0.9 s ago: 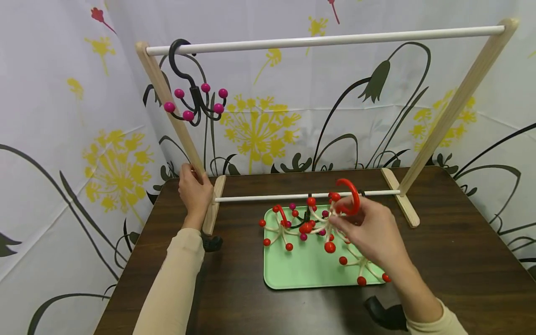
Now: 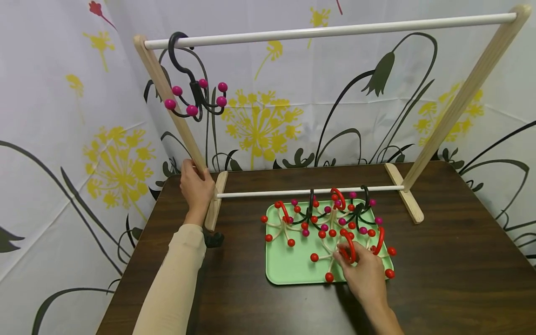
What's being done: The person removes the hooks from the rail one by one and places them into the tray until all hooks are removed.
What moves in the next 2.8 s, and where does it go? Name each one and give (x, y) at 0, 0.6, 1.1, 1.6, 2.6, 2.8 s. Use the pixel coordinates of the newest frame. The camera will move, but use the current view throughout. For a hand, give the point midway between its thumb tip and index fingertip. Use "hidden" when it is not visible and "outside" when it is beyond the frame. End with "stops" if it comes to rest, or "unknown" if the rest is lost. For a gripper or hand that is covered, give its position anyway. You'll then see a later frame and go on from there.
right hand: (324, 249) (324, 246) (329, 249) (346, 243) (229, 129) (210, 113)

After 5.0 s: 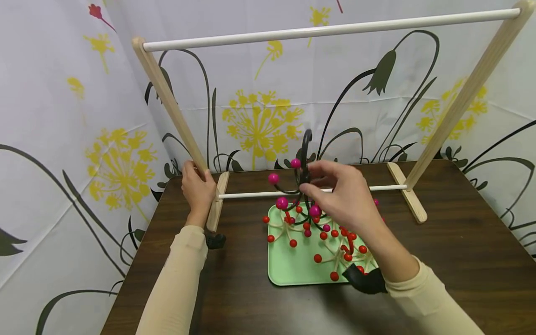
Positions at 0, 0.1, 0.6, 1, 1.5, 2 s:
black hook with pink balls: (305, 181) (302, 200) (301, 259) stops
right hand: (291, 181) (291, 200) (288, 257) (286, 255) (287, 251) (295, 256)

